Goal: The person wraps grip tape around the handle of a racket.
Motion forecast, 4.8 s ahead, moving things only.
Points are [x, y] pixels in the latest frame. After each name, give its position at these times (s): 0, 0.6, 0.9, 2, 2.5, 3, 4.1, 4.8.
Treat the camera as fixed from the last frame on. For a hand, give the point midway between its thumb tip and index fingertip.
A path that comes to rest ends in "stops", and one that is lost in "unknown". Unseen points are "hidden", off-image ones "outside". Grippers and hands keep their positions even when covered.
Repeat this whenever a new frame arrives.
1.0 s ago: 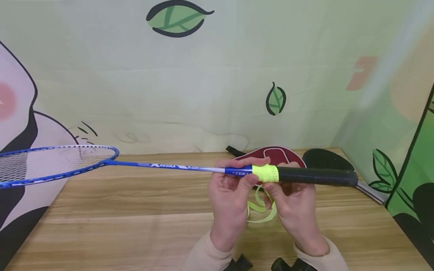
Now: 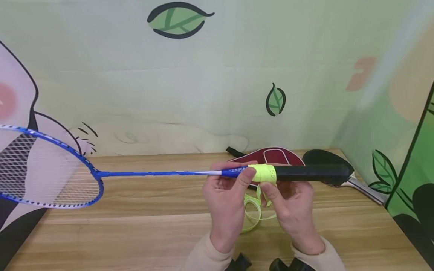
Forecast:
blue and white badminton racket: [180, 173] [179, 169] [180, 169] [177, 167] [180, 169] [180, 170] [179, 164] [176, 169]

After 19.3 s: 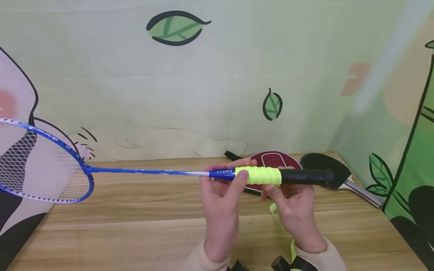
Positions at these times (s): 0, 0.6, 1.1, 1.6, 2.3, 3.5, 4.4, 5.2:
blue and white badminton racket: [166, 172] [167, 175] [169, 175] [162, 173] [160, 172] [163, 172] [158, 170] [154, 172]
neon yellow grip tape: [259, 176] [259, 174] [259, 172] [256, 173] [254, 177] [254, 176] [250, 176] [247, 174]
left hand: [234, 166] [234, 169] [234, 166] [229, 165] [228, 163] [228, 165] [222, 161] [220, 161]

